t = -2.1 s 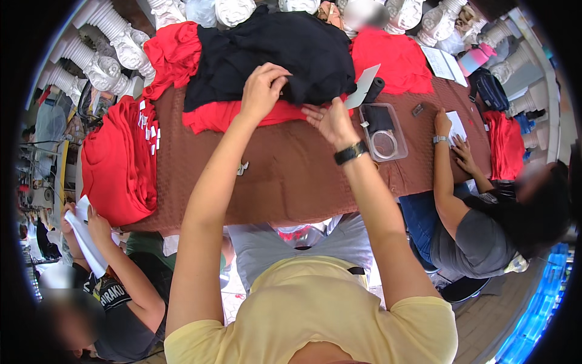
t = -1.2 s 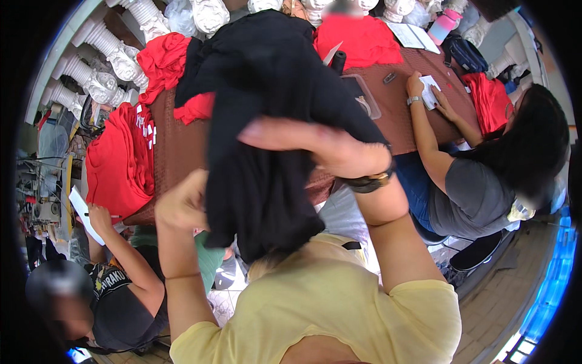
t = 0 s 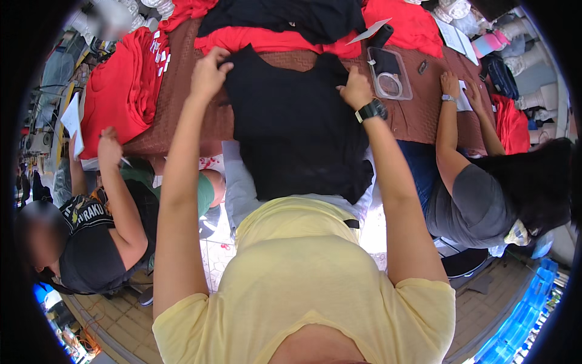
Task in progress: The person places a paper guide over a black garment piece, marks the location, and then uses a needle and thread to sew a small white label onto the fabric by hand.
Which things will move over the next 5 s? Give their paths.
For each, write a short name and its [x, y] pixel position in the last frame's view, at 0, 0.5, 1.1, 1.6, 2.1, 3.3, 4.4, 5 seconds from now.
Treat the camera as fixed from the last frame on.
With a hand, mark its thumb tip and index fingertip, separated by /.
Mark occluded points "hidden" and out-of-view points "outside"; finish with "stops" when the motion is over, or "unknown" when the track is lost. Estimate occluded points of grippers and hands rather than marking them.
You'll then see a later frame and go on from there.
black garment piece: [296, 126] [284, 111] [285, 114] [280, 112] [270, 111] [284, 111] [286, 105] [294, 94]
left hand: [231, 66]/[225, 54] [243, 135]/[232, 140] [234, 86]/[222, 84] [216, 76]/[209, 69] [331, 97]/[335, 79] [252, 132]/[239, 122] [228, 81]/[218, 80] [306, 75]/[312, 67]
right hand: [338, 83]/[350, 68] [338, 91]/[346, 75] [335, 85]/[346, 66] [336, 70]/[343, 60] [342, 83]/[350, 83] [323, 106]/[324, 91] [322, 85]/[329, 73] [324, 85]/[329, 72]

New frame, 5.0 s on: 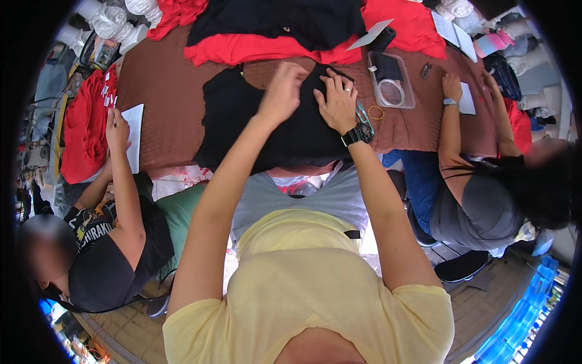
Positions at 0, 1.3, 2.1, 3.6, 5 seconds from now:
white notched paper guide: [370, 35] [304, 123] [313, 118] [308, 104] [309, 103]
left hand: [298, 82]/[304, 73] [314, 35]/[324, 61] [318, 160]/[314, 126] [283, 122]/[286, 104] [301, 138]/[301, 107]
right hand: [318, 92]/[323, 77] [316, 153]/[316, 140] [319, 81]/[320, 65] [317, 77]/[320, 65] unknown

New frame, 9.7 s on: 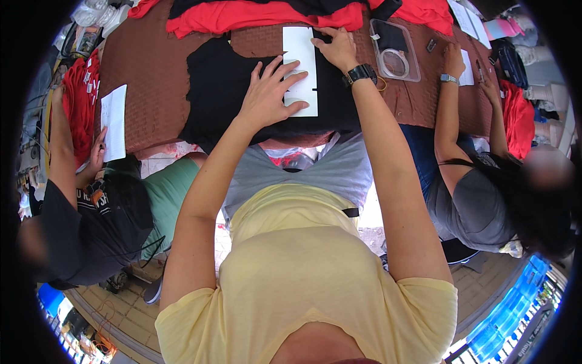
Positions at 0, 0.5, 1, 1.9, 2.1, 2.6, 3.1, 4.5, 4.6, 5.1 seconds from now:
right hand: [311, 41]/[316, 29] [314, 42]/[319, 31] [390, 34]/[409, 23] [383, 47]/[381, 44] [382, 49]/[381, 47] [380, 47]/[381, 45] [390, 40]/[392, 40] [324, 83]/[323, 77] [321, 86]/[322, 82] [319, 90]/[324, 87]

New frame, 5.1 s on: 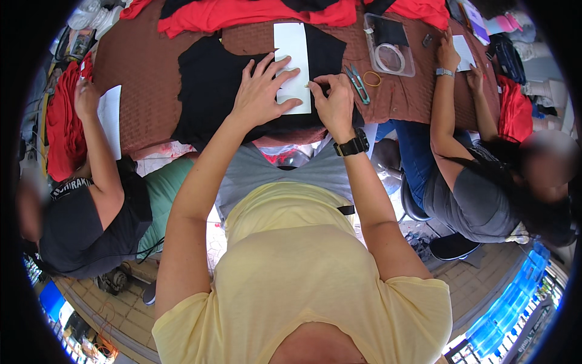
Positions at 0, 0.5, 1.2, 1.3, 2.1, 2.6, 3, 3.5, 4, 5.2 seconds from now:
left hand: [296, 102]/[297, 71] [296, 101]/[300, 75] [297, 102]/[302, 87] stops
right hand: [313, 86]/[317, 83] [312, 85]/[320, 86] [314, 83]/[320, 84] [314, 84]/[320, 84] [367, 26]/[370, 25] [312, 83]/[312, 80] [312, 83]/[312, 80] [311, 82]/[311, 78] [322, 90]/[320, 76] [317, 93]/[315, 80]

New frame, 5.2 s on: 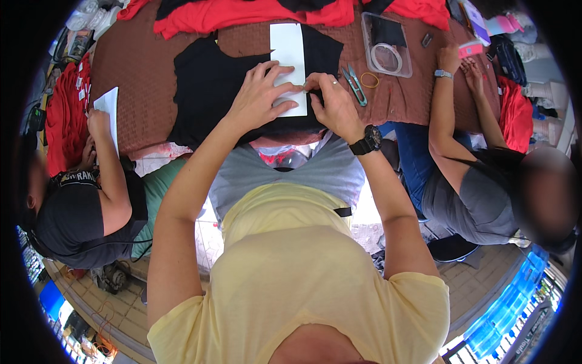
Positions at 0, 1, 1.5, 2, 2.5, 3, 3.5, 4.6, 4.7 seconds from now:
right hand: [313, 95]/[311, 81] [318, 87]/[316, 79] [311, 86]/[311, 83] [311, 84]/[307, 71] [310, 83]/[304, 66] [313, 84]/[309, 65] [311, 84]/[303, 67] [314, 96]/[312, 78] [313, 95]/[311, 79]

